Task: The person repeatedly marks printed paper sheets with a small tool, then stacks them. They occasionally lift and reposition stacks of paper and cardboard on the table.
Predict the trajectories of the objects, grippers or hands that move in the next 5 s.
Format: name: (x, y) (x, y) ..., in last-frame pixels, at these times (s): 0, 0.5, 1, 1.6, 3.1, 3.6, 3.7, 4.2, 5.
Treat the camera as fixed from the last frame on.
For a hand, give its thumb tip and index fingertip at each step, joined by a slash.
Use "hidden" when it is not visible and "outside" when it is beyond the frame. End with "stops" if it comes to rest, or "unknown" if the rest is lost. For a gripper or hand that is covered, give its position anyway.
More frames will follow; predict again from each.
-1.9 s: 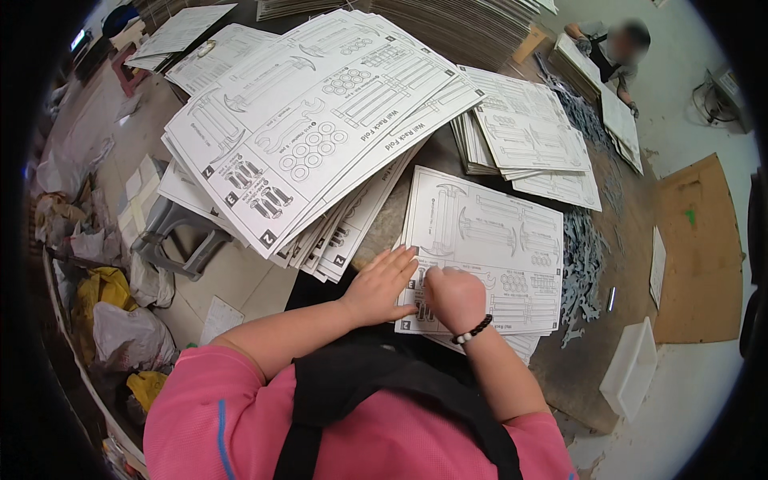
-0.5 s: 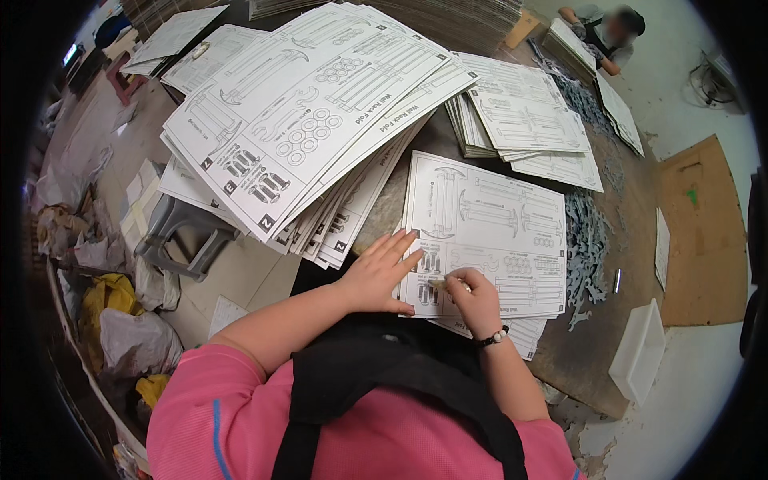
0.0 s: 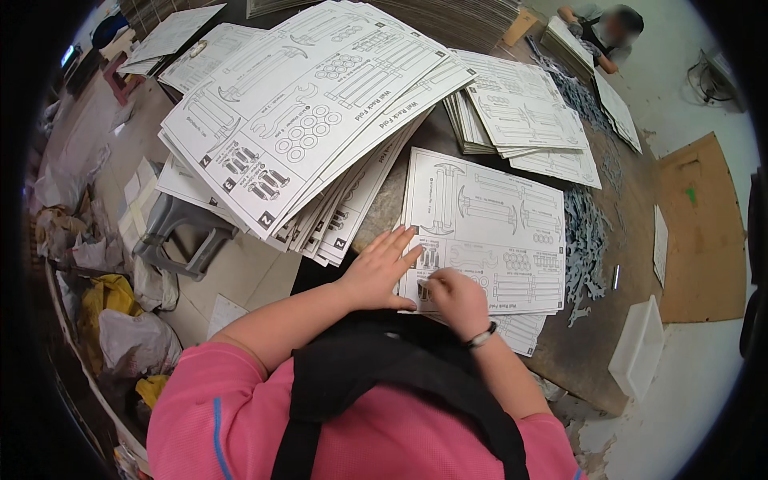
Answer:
small yellowish marking tool: (426, 284) (430, 293) (434, 302) (441, 296) (432, 354) (430, 344) (430, 342) (428, 332) (439, 279)
white printed cardboard sheet: (487, 234) (487, 234) (487, 234) (487, 234) (497, 247) (611, 274) (626, 211) (320, 97) (320, 97)
right hand: (436, 282)/(437, 279) (433, 290)/(436, 290) (447, 296)/(445, 297) (451, 293)/(450, 292) (423, 358)/(416, 351) (428, 357)/(420, 349) (426, 357)/(418, 347) (433, 344)/(432, 325) (422, 256)/(428, 252)

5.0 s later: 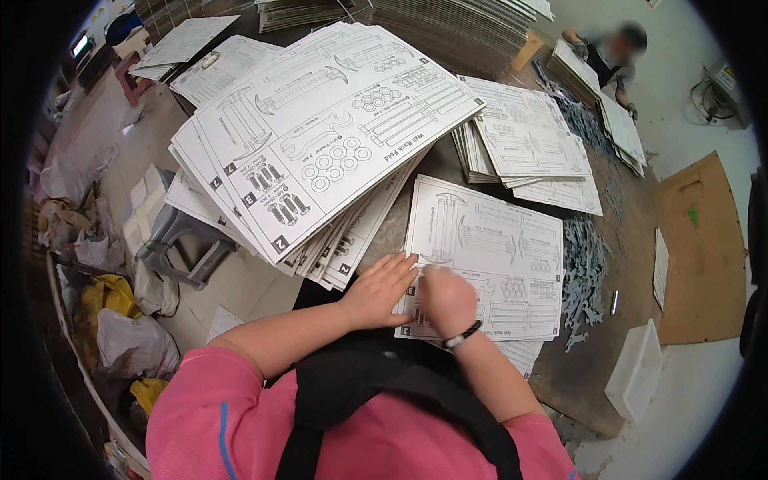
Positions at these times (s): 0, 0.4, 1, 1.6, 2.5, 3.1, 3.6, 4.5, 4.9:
small yellowish marking tool: (440, 304) (445, 281) (443, 282) (438, 297) (435, 305) (437, 306) (439, 314) (443, 326) (443, 345)
right hand: (424, 282)/(431, 278) (456, 277)/(456, 277) (446, 283)/(450, 280) (447, 291)/(448, 290) (446, 302)/(447, 299) (444, 308)/(447, 304) (435, 313)/(440, 311) (455, 323)/(457, 320) (431, 335)/(435, 333)

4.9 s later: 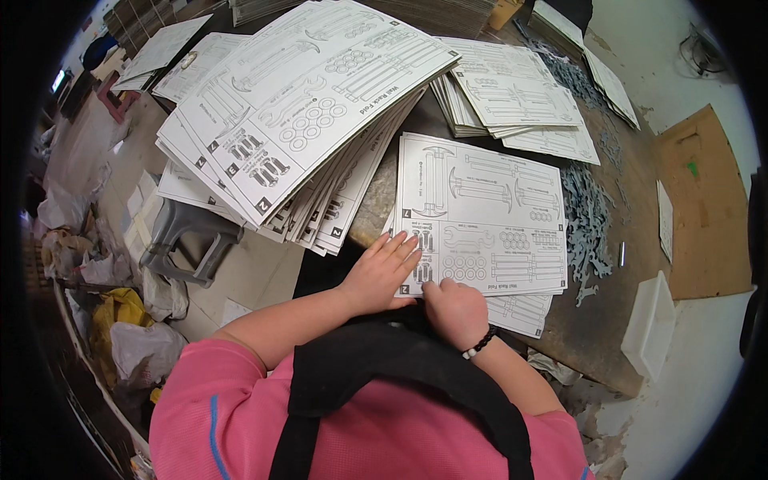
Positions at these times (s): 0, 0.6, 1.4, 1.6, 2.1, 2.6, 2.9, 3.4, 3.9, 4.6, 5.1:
small yellowish marking tool: (446, 305) (447, 337) (426, 324) (418, 312) (434, 269) (408, 276) (415, 273) (438, 259) (433, 258) (430, 231) (420, 228)
white printed cardboard sheet: (482, 216) (500, 215) (299, 90) stops
left hand: (412, 300)/(416, 253) (420, 270)/(440, 249) (302, 207)/(299, 169) (382, 269)/(394, 233) (408, 278)/(414, 243) (392, 261)/(402, 231) (395, 260)/(405, 231) (407, 260)/(417, 237) (403, 255)/(408, 223) (408, 260)/(406, 214) (411, 261)/(404, 209)
right hand: (432, 295)/(437, 293) (439, 340)/(437, 330) (431, 329)/(425, 312) (426, 329)/(421, 302) (431, 289)/(436, 263) (417, 292)/(410, 265) (422, 286)/(414, 262) (444, 274)/(439, 254) (442, 270)/(438, 249) (440, 231)/(440, 225) (429, 227)/(434, 220)

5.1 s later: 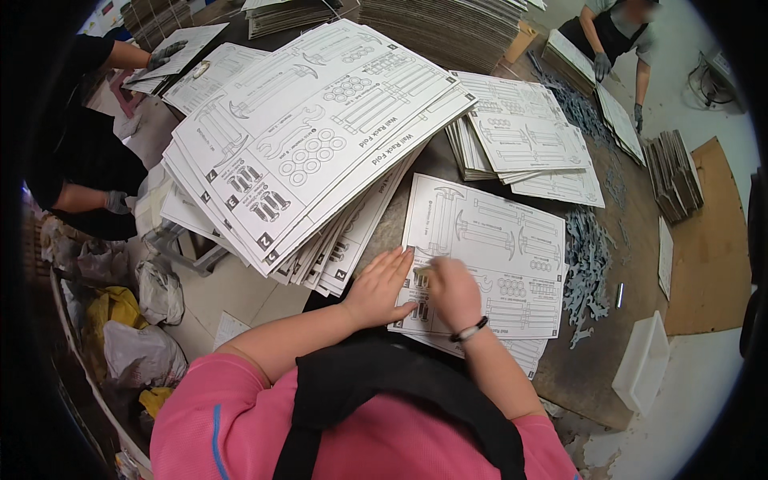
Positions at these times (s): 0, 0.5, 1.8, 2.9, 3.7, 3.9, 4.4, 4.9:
small yellowish marking tool: (424, 272) hidden (437, 287) (436, 302) (431, 320) (433, 320) (438, 320) (457, 343)
left hand: (412, 303)/(410, 253) (411, 302)/(410, 252) (411, 313)/(413, 259) (406, 331)/(413, 279) (406, 332)/(413, 279) (407, 331)/(414, 279) (406, 332)/(413, 279) (410, 335)/(429, 320)
right hand: (433, 272)/(438, 265) (431, 281)/(435, 278) (443, 290)/(446, 282) (447, 300)/(447, 294) (442, 317)/(442, 310) (427, 327)/(427, 317) (446, 320)/(446, 314) (462, 344)/(459, 336)

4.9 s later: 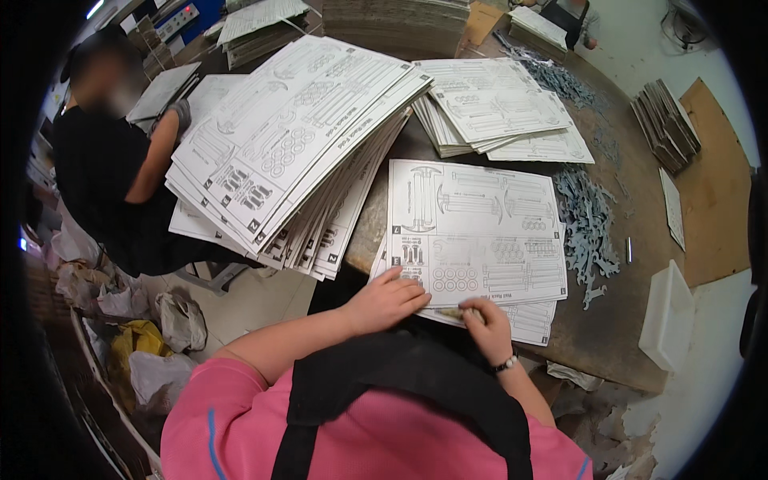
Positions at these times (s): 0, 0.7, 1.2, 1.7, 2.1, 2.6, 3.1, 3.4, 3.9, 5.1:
small yellowish marking tool: (456, 313) (434, 345) (432, 334) (429, 322) (417, 255) (420, 258) (423, 260) (425, 262) hidden (421, 284)
white printed cardboard sheet: (476, 233) (476, 239) (589, 115) (277, 136) stops
left hand: (409, 313)/(425, 295) (410, 311)/(430, 298) (348, 258)/(416, 210) (360, 273)/(366, 241) (401, 288)/(403, 255) (401, 287)/(400, 257) (402, 287)/(401, 258) (400, 286)/(401, 257) (400, 285)/(401, 256) (401, 318)/(402, 266)
right hand: (461, 314)/(458, 306) (429, 348)/(423, 339) (431, 347)/(426, 338) (439, 333)/(435, 311) (429, 253)/(429, 250) (410, 258)/(417, 261) (432, 251)/(436, 252) (430, 257)/(431, 253) (415, 272)/(420, 268) (429, 277)/(430, 277)

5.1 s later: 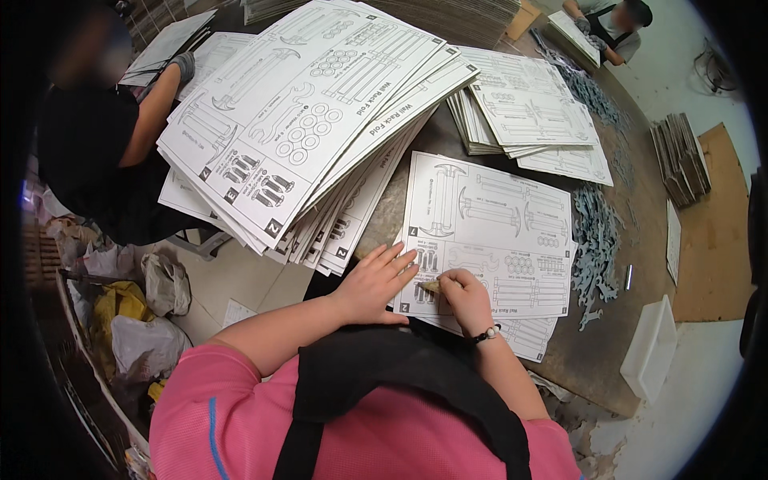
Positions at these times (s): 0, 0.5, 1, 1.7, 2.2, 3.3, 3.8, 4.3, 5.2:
small yellowish marking tool: (431, 287) (439, 287) (434, 297) (445, 303) (437, 304) (446, 356) (446, 356) (439, 350) (448, 349)
white printed cardboard sheet: (490, 236) (490, 236) (490, 236) (490, 236) (490, 236) (485, 239) (520, 239) outside (330, 89)
white printed cardboard sheet: (529, 335) (529, 335) (529, 335) (529, 335) (529, 335) (529, 335) (529, 335) (529, 335) (488, 254)
right hand: (441, 281)/(440, 280) (453, 282)/(452, 280) (444, 292)/(444, 289) (456, 298)/(453, 295) (442, 310)/(443, 306) (432, 360)/(423, 354) (434, 359)/(425, 351) (434, 354)/(425, 345) (436, 353)/(427, 344)

